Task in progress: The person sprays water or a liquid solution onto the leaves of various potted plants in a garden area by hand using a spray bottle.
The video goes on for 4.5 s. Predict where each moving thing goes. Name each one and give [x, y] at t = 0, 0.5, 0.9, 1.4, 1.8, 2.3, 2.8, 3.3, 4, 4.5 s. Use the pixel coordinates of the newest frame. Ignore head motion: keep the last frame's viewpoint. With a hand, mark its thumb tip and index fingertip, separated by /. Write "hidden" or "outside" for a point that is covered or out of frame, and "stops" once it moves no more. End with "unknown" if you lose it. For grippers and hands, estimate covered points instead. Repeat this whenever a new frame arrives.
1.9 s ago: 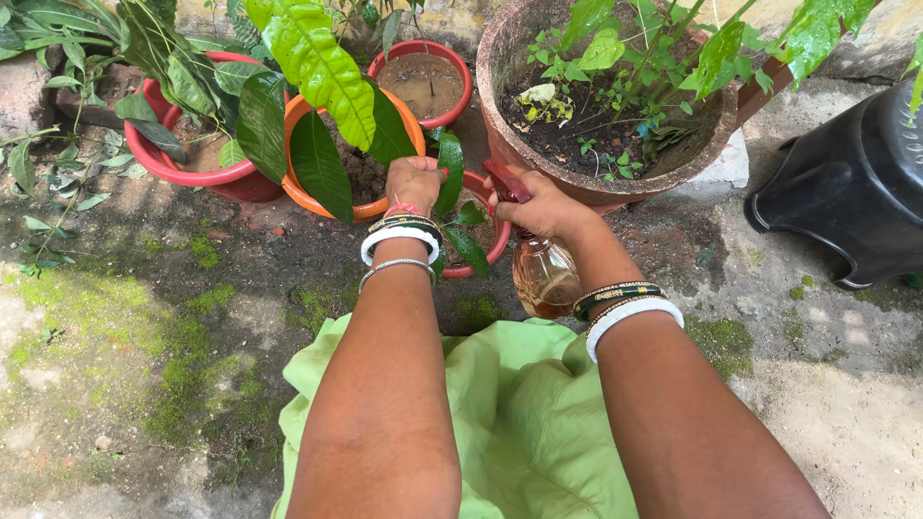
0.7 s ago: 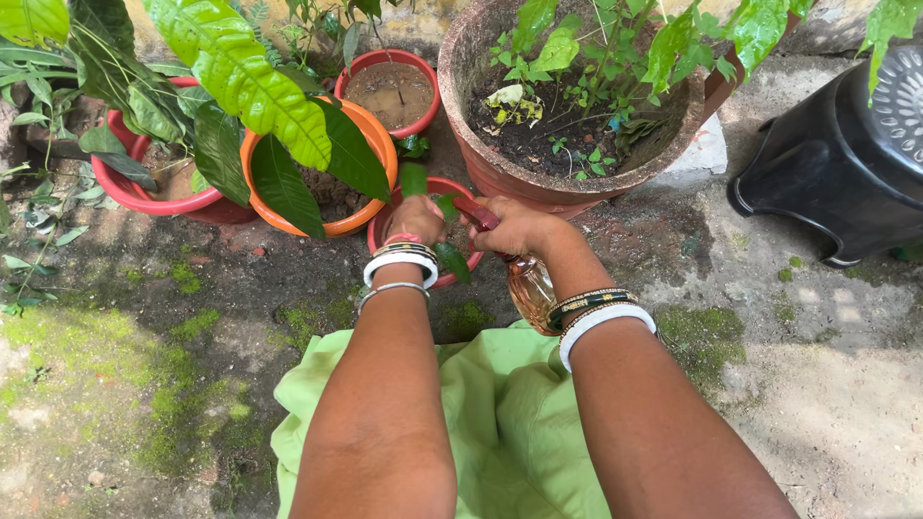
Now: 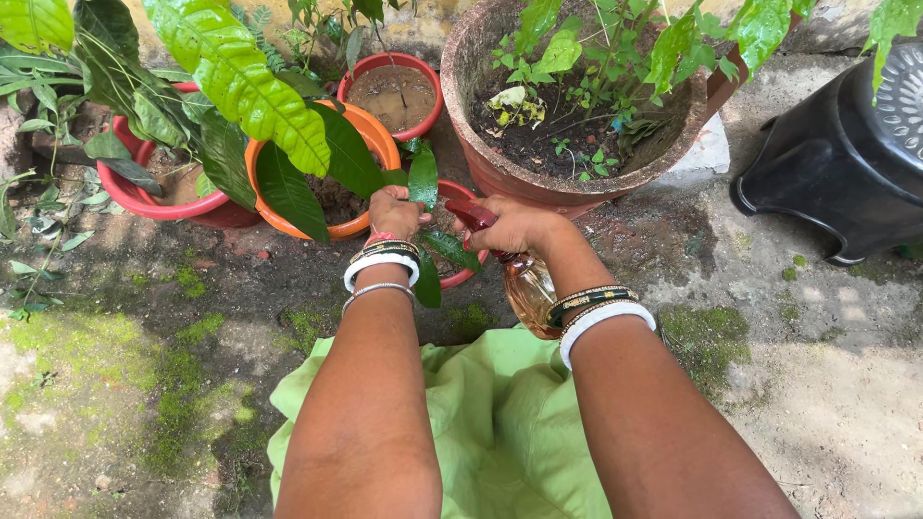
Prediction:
amber spray bottle with red nozzle: [526, 281] [521, 278] [521, 278] [525, 278] [542, 283] [537, 280] [537, 283] [546, 284] [559, 288] [538, 284]
left hand: [421, 205]/[413, 196] [421, 195]/[414, 196] [418, 192]/[406, 193] [420, 192]/[409, 192] [458, 223]/[446, 249] [425, 202]/[421, 212] [408, 200]/[395, 203] [404, 195]/[399, 196] [413, 193]/[411, 207] [424, 243]/[394, 234]
right hand: [470, 248]/[458, 231] [465, 237]/[458, 216] [465, 232]/[462, 212] [470, 235]/[464, 216] [488, 246]/[480, 224] [483, 250]/[476, 233] [482, 260]/[470, 242] [492, 263]/[478, 244] [507, 267]/[492, 248] [483, 270]/[468, 253]

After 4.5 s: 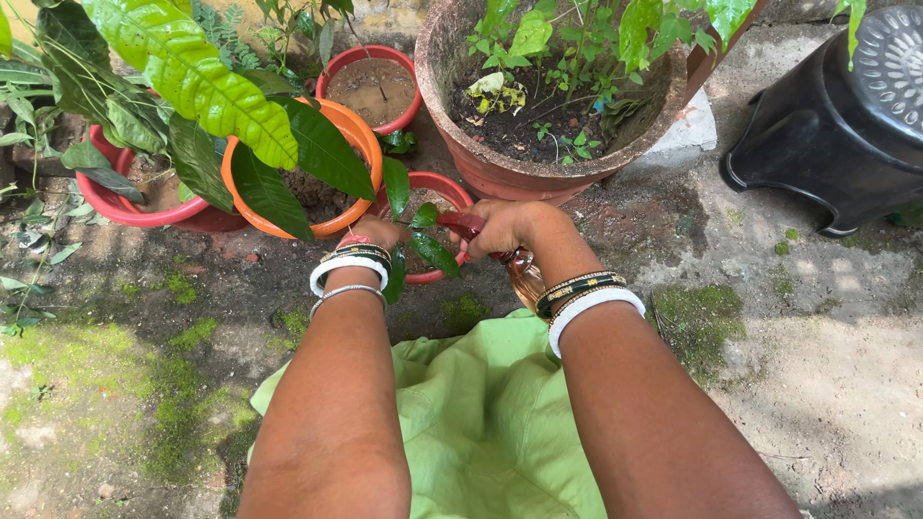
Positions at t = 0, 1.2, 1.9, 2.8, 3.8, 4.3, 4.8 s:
amber spray bottle with red nozzle: [525, 272] [525, 270] [525, 267] [521, 265] [522, 256] [519, 260] [550, 267]
left hand: [411, 237]/[381, 229] [399, 202]/[405, 179] [389, 193]/[391, 192] [409, 204]/[399, 206] [405, 181]/[399, 172] [403, 187]/[387, 198] [423, 217]/[409, 208]
right hand: [469, 261]/[454, 245] [465, 256]/[450, 241] [469, 247]/[455, 230] [468, 244]/[457, 227] [465, 224]/[456, 210] [464, 223]/[455, 206] [495, 237]/[489, 214]

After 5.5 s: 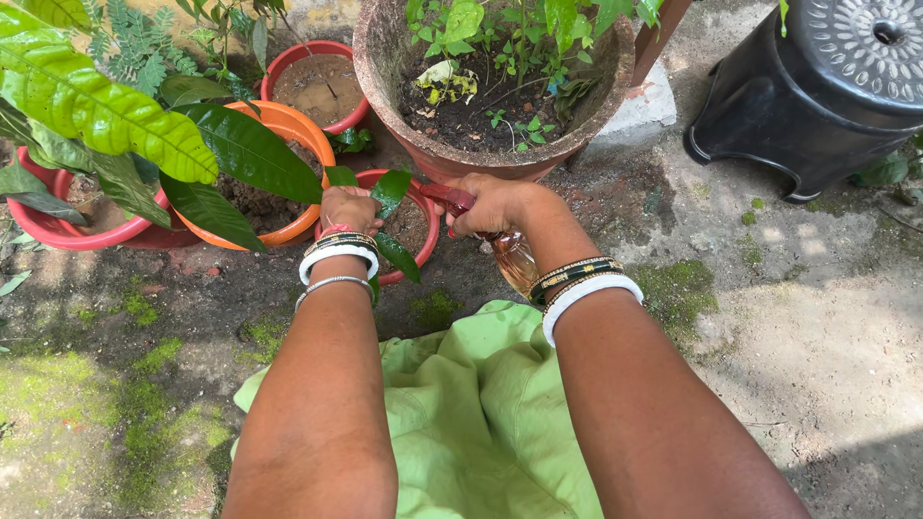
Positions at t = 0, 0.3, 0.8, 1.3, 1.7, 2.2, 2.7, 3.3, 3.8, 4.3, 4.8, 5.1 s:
amber spray bottle with red nozzle: [512, 255] [513, 254] [512, 257] [514, 258] [485, 242] [419, 264] [397, 263] [412, 267] [429, 270] [437, 275] [397, 283] [374, 294]
left hand: [376, 205]/[370, 201] [379, 197]/[371, 197] [373, 194]/[359, 196] [373, 195]/[360, 196] [370, 188]/[357, 197] [261, 170]/[264, 171] [230, 171]/[235, 157] [227, 156]/[249, 160] [208, 148]/[265, 160] [197, 163]/[239, 177] [205, 193]/[213, 186] [209, 192]/[210, 185]
right hand: [453, 236]/[441, 216] [455, 234]/[444, 212] [454, 236]/[442, 212] [453, 235]/[443, 210] [426, 196]/[415, 174] [351, 223]/[342, 202] [321, 211]/[314, 191] [342, 218]/[341, 204] [358, 226]/[355, 208] [368, 236]/[365, 215] [314, 242]/[311, 226] [294, 258]/[289, 241]

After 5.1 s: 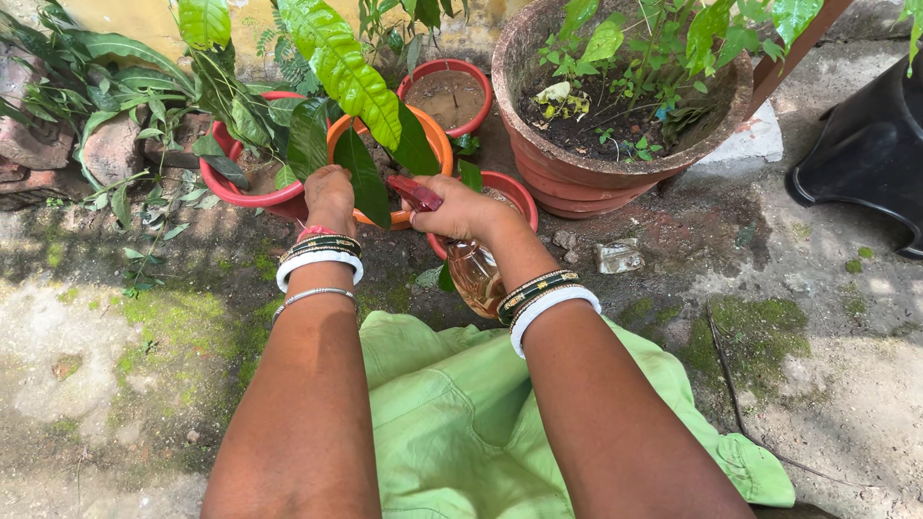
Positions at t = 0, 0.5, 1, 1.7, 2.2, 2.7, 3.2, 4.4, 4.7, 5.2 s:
amber spray bottle with red nozzle: [472, 267] [484, 266] [483, 269] [485, 266] [491, 263] [493, 262] [496, 257] [495, 261] stops
left hand: [345, 169]/[344, 166] [342, 171]/[343, 169] [344, 167]/[325, 164] [364, 159]/[351, 158] [337, 139]/[309, 152] [314, 142]/[331, 150] [334, 126]/[303, 108] [355, 164]/[354, 164] [351, 163]/[349, 172] [344, 155]/[340, 161]
right hand: [413, 225]/[410, 211] [429, 224]/[426, 201] [429, 228]/[424, 208] [433, 227]/[429, 211] [433, 219]/[427, 203] [434, 221]/[429, 206] [437, 214]/[434, 197] [431, 228]/[417, 213] [432, 235]/[417, 218] [436, 247]/[423, 233]

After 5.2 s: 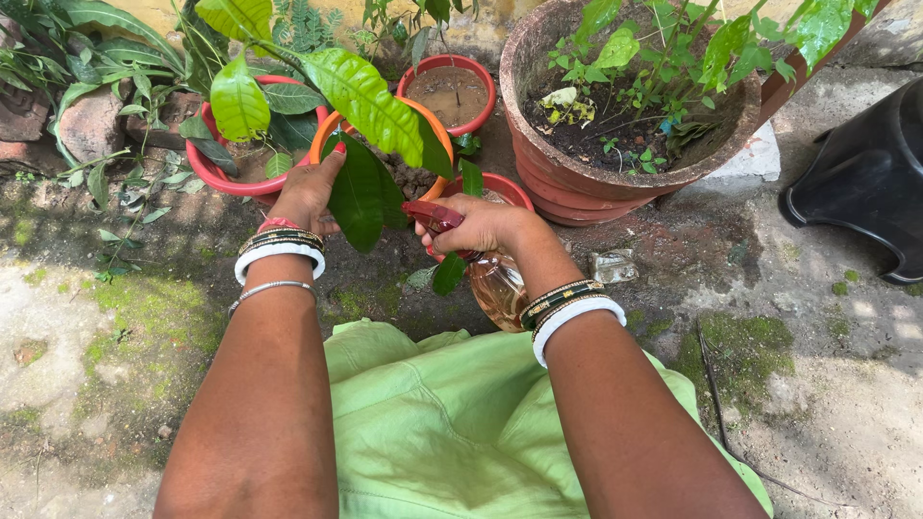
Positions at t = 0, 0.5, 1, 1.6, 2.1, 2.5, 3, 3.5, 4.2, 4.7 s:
amber spray bottle with red nozzle: [493, 278] [496, 281] [506, 281] [525, 267] [516, 252] [524, 253] [534, 260] stops
left hand: [340, 151]/[335, 155] [337, 146]/[333, 154] [333, 144]/[335, 157] [306, 102]/[315, 120] [300, 44]/[333, 17] [315, 66]/[343, 46] [310, 76]/[344, 57] [301, 82]/[339, 64] [293, 80]/[338, 67] [289, 83]/[338, 70]
right hand: [434, 253]/[420, 238] [436, 259]/[424, 242] [445, 265]/[436, 252] [470, 220]/[463, 195] [470, 190]/[461, 153] [472, 186]/[464, 155] [479, 196]/[466, 152] [472, 198]/[460, 158] [472, 195]/[465, 167] [475, 204]/[467, 176]

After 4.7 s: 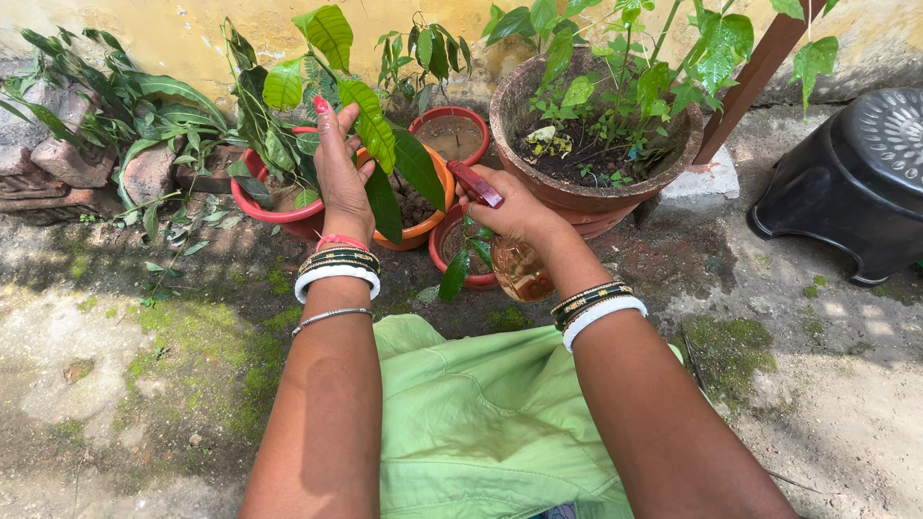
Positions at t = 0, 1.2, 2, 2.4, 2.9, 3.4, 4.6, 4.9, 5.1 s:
amber spray bottle with red nozzle: [518, 258] [497, 260] [508, 261] [504, 258] [510, 265] [510, 270] stops
left hand: [319, 114]/[355, 107] [394, 173]/[399, 165] [392, 166]/[403, 173] [391, 155]/[389, 169] [390, 154]/[388, 166] [387, 155]/[385, 170] [385, 151]/[383, 170] [383, 150]/[381, 169] [373, 154]/[379, 168]
right hand: [466, 210]/[459, 187] [451, 211]/[450, 199] [460, 219]/[460, 208] [456, 215]/[456, 205] [459, 226]/[460, 216] [463, 232]/[460, 219] [471, 244]/[466, 231] [475, 244]/[470, 230] [470, 236]/[467, 222]

